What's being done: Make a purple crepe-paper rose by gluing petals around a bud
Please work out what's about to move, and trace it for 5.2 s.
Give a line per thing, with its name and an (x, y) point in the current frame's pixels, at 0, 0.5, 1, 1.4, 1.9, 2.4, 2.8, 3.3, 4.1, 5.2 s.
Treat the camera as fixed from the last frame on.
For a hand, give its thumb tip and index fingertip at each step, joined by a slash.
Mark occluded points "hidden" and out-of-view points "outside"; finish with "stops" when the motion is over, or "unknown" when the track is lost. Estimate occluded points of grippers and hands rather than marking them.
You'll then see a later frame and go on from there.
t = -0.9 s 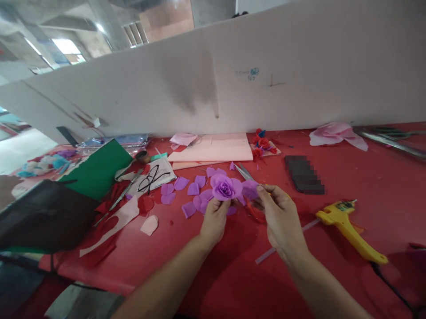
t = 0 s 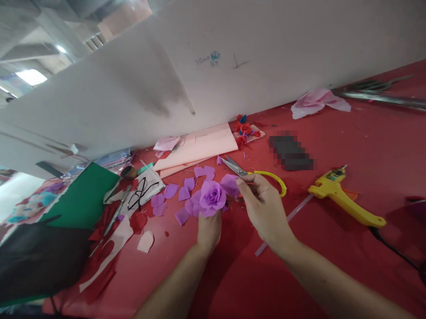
purple crepe-paper rose: (212, 196) (214, 201) (220, 201) (221, 200) (215, 198) (206, 186) (213, 189) (215, 191) (203, 186) (210, 199)
right hand: (237, 179)/(237, 183) (233, 186)/(230, 189) (232, 184)/(231, 190) (238, 181)/(233, 182) (241, 191)/(233, 175) (234, 195)/(229, 179) (224, 195)/(223, 191) (220, 201)/(219, 192) (216, 203)/(219, 193) (217, 205)/(223, 198)

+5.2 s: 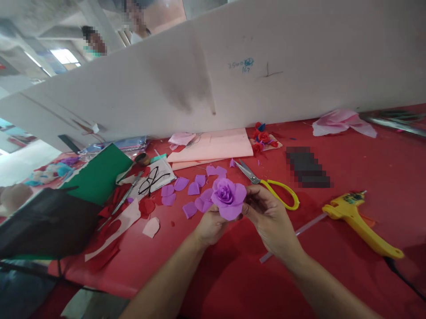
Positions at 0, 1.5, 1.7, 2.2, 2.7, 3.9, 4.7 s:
purple crepe-paper rose: (228, 197) (229, 190) (232, 191) (229, 194) (226, 194) (227, 190) (227, 186)
left hand: (240, 211)/(235, 216) (240, 205)/(240, 208) (241, 204)/(245, 206) (239, 202)/(241, 207) (230, 196)/(231, 196) (241, 202)/(243, 212) (237, 201)/(238, 205)
right hand: (237, 203)/(242, 199) (235, 205)/(234, 193) (234, 205)/(233, 194) (234, 206)/(236, 193) (248, 197)/(241, 189) (235, 199)/(234, 195) (232, 202)/(235, 195)

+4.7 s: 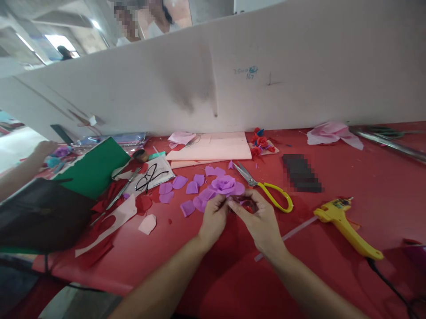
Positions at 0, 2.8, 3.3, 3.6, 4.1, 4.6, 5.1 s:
purple crepe-paper rose: (227, 186) (218, 176) (221, 178) (228, 180) stops
yellow hot glue gun: (341, 222) (337, 215) (366, 233) (282, 243) (273, 238) stops
left hand: (236, 200)/(236, 205) (221, 186)/(222, 191) (225, 192)/(221, 196) (229, 198)/(226, 201) (234, 200)/(227, 202) stops
right hand: (231, 201)/(235, 195) (340, 226)/(346, 214) (340, 235)/(323, 229) (260, 258)/(259, 245) (252, 248)/(254, 245) (254, 246)/(258, 249) (253, 248)/(258, 251)

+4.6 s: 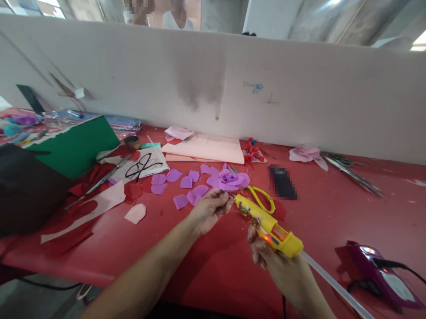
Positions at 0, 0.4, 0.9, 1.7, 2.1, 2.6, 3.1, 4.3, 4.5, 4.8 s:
purple crepe-paper rose: (230, 180) (229, 179) (221, 174) (224, 178) (227, 181) (228, 181) (230, 181) (233, 185) (232, 187) (231, 187)
yellow hot glue gun: (268, 228) (269, 228) (291, 227) (315, 225) stops
left hand: (232, 195)/(226, 198) (231, 195)/(225, 197) (224, 188)/(219, 189) (228, 197)/(221, 194) (231, 197)/(226, 198) (233, 196)/(227, 198) (232, 195)/(228, 195) (213, 177)/(215, 189) (213, 176)/(215, 190) (206, 172)/(211, 185)

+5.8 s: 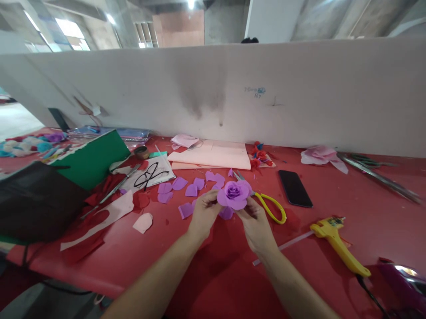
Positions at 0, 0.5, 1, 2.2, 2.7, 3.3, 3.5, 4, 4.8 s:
purple crepe-paper rose: (234, 194) (232, 191) (235, 191) (231, 192) (231, 190) (230, 191) (230, 192) (233, 199) (222, 185)
left hand: (232, 202)/(232, 198) (230, 200)/(230, 197) (218, 191)/(220, 194) (218, 192)/(216, 196) (230, 204)/(228, 197) (232, 201)/(231, 198) (232, 201)/(231, 196) (233, 207)/(233, 201) (225, 195)/(221, 198)
right hand: (230, 205)/(232, 193) (231, 203)/(231, 201) (234, 202)/(233, 194) (231, 204)/(229, 199) (232, 202)/(233, 200) (231, 203)/(229, 201) (231, 204)/(228, 201) (228, 209)/(230, 197) (230, 206)/(229, 203)

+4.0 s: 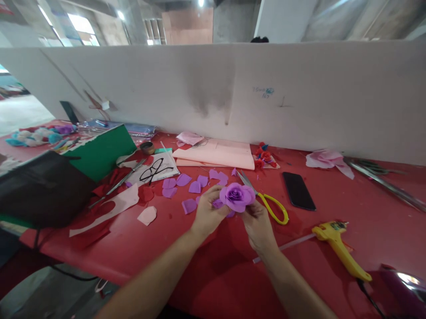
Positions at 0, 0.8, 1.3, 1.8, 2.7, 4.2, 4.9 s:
purple crepe-paper rose: (236, 197) (226, 183) (234, 189) (234, 186) (233, 186) (242, 217) (245, 218)
left hand: (236, 205)/(237, 199) (229, 192)/(225, 195) (239, 202)/(237, 199) (235, 199)/(231, 197) (237, 199)/(235, 200) (241, 208)/(246, 208) (246, 212)/(245, 220)
right hand: (231, 206)/(233, 194) (233, 203)/(233, 201) (235, 199)/(235, 194) (235, 199)/(238, 192) (236, 200)/(237, 193) (259, 195)/(249, 203) (253, 199)/(252, 206)

